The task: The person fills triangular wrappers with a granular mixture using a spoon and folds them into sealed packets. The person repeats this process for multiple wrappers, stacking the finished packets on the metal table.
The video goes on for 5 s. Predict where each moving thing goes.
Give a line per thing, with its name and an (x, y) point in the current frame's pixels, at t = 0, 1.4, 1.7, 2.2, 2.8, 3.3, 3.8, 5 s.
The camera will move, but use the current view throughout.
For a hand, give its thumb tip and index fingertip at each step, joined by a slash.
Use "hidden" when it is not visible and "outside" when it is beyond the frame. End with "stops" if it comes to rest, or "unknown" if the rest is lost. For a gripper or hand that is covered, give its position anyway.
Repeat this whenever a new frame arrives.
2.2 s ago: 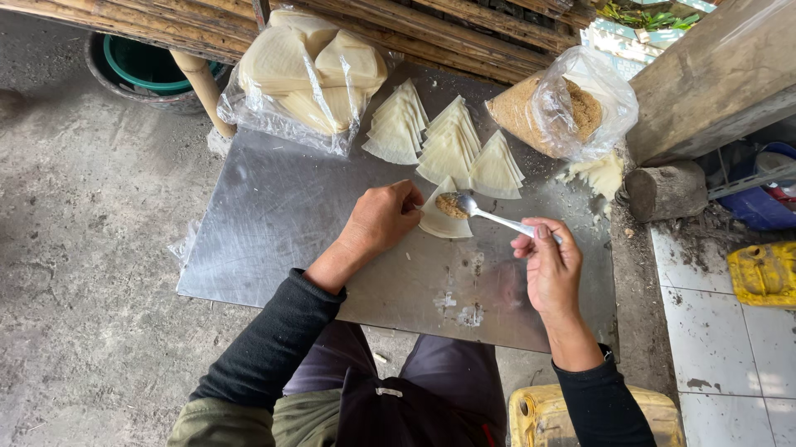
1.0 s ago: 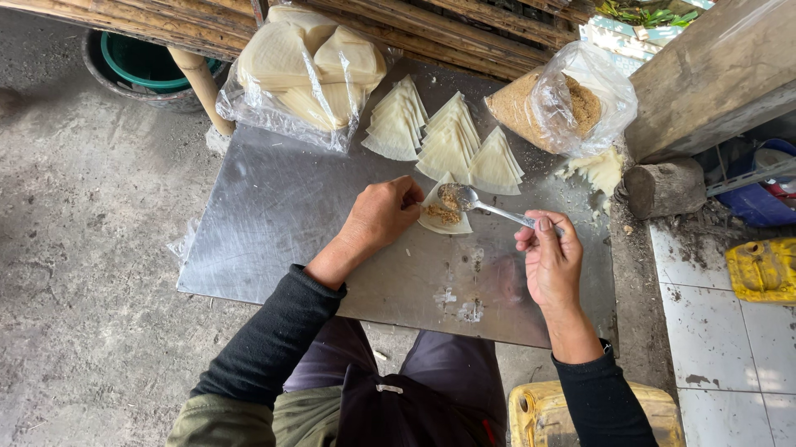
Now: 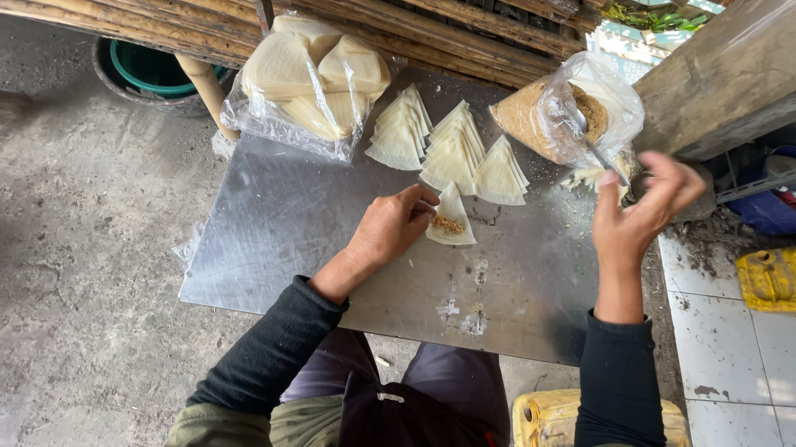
triangular wrapper: (450, 220) (447, 215) (446, 215) (448, 207) stops
left hand: (426, 212)/(429, 200) (437, 225)/(436, 215) (436, 227)/(434, 215) (439, 236)/(440, 224) (432, 235)/(425, 235) (439, 238)/(438, 227) stops
right hand: (610, 173)/(636, 159) (454, 231)/(450, 220) (453, 228)/(454, 221) (452, 240)/(450, 229) (449, 240)/(449, 228) (449, 237)/(452, 226) stops

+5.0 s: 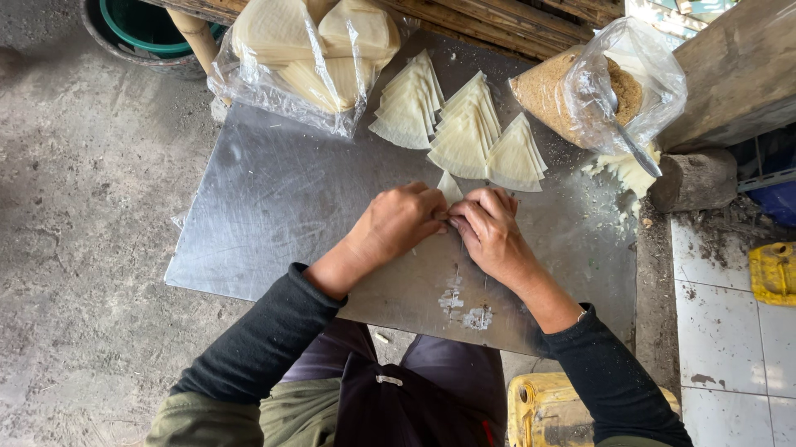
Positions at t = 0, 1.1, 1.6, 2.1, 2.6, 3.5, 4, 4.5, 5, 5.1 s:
triangular wrapper: (449, 195) (447, 192) (447, 194) (444, 194) (446, 192) (456, 197) (402, 401) hidden hidden hidden
left hand: (439, 226)/(436, 210) (438, 206)/(433, 200) (435, 201)/(429, 195) (433, 200)/(432, 192) (424, 201)/(443, 185) (435, 179)/(437, 164) (416, 161)/(412, 155) (416, 174)/(414, 166) (420, 182)/(422, 167) (423, 187)/(422, 171)
right hand: (452, 221)/(454, 215) (449, 213)/(452, 206) (450, 209)/(454, 203) (446, 209)/(450, 203) (442, 219)/(451, 181) (456, 206)/(458, 189) (410, 408)/(410, 396) (390, 410)/(380, 379) (488, 186)/(495, 174) (490, 185)/(493, 178)

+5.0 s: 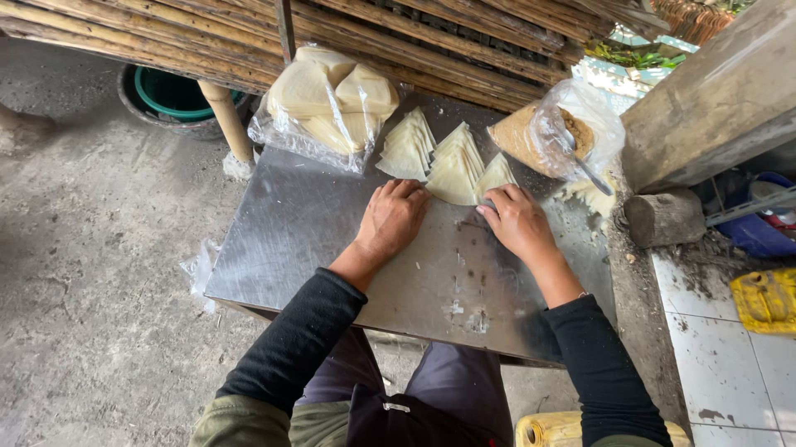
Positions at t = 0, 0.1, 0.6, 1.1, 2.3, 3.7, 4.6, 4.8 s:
metal spoon: (581, 165) (581, 165) (581, 165) (581, 165) (587, 163) (609, 162) (510, 225) (495, 232)
triangular wrapper: (496, 176) (497, 180) (502, 188) (539, 186) (448, 224) stops
left hand: (425, 204)/(427, 192) (428, 208)/(427, 196) (438, 215)/(437, 200) (438, 217)/(436, 201) (425, 217)/(434, 210) (430, 228)/(418, 222) (422, 226)/(416, 215) (419, 227)/(416, 221)
right hand: (483, 208)/(489, 197) (485, 207)/(487, 201) (514, 185)/(515, 187) (563, 180)/(564, 180) (584, 172)/(602, 164) (633, 170)/(622, 163) (543, 231)/(533, 227) (525, 239)/(513, 233)

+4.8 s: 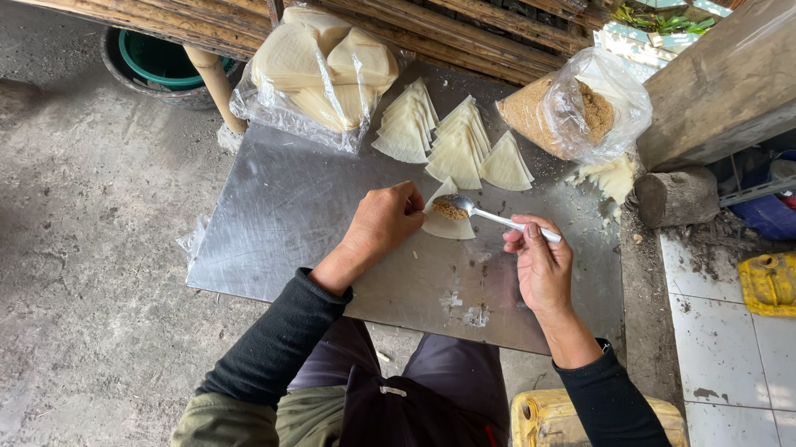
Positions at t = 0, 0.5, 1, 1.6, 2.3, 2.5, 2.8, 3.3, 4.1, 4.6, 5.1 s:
metal spoon: (500, 220) (498, 221) (498, 219) (633, 171) (612, 147) stops
left hand: (419, 214)/(415, 208) (417, 213)/(415, 203) (421, 212)/(419, 202) (425, 206)/(420, 198) (427, 210)/(429, 197) (435, 209)/(437, 196) (436, 212)/(439, 198) (433, 211)/(433, 200) (439, 216)/(439, 203) (441, 220)/(440, 207) (440, 226)/(438, 218)
right hand: (532, 228)/(519, 221) (528, 235)/(515, 226) (526, 230)/(514, 223) (675, 188)/(661, 187) (563, 194)/(584, 175) (476, 251)/(474, 233) (471, 239)/(470, 230) (463, 235)/(465, 228) (465, 223)/(462, 219) (454, 225)/(455, 216) (453, 241)/(450, 223)

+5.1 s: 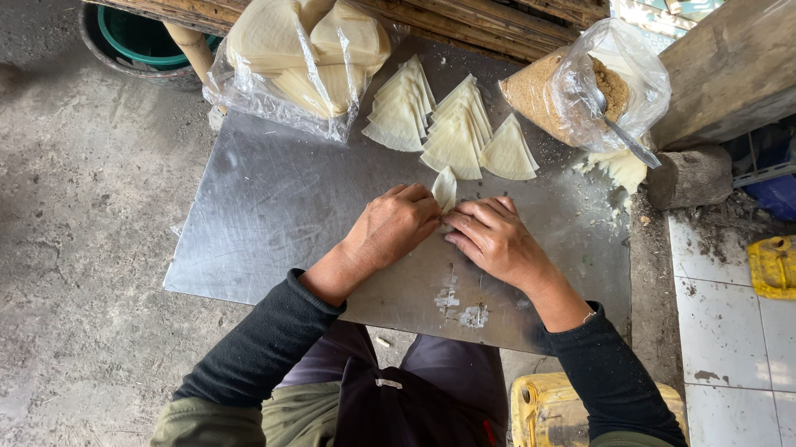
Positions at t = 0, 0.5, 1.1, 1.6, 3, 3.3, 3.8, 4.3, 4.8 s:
left hand: (436, 222)/(434, 214) (439, 220)/(434, 213) (433, 208)/(435, 202) (439, 203)/(434, 195) (441, 197)/(434, 187) (437, 187)/(433, 177) (435, 190)/(435, 183) (427, 194)/(435, 180) (427, 191)/(435, 177)
right hand: (450, 239)/(446, 219) (448, 230)/(448, 215) (457, 214)/(454, 208) (445, 220)/(448, 212) (454, 199)/(452, 192) (452, 198)/(454, 191) (451, 199)/(455, 192) (439, 223)/(450, 182) (445, 205)/(450, 175)

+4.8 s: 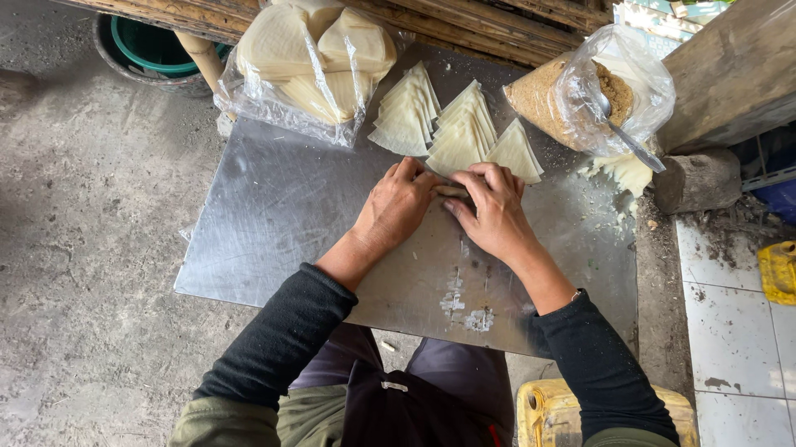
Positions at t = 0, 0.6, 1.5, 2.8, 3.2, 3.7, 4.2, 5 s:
triangular wrapper: (451, 191) (464, 223) hidden hidden hidden hidden hidden hidden
triangular wrapper: hidden hidden (450, 160) (448, 141) (516, 138) (451, 190) (453, 202) (452, 203)
left hand: (430, 193)/(438, 178) (421, 167)/(419, 158) (415, 172)/(411, 166) (429, 187)/(431, 160) (429, 186)/(427, 158) (432, 188)/(422, 182) (429, 200)/(423, 188) (429, 202)/(423, 190)
right hand: (448, 206)/(453, 177) (476, 236)/(470, 226) (400, 416)/(387, 387) (447, 169)/(450, 164) (535, 125)/(532, 125) (440, 221)/(441, 215) (631, 141)/(647, 135) (626, 133)/(630, 117)

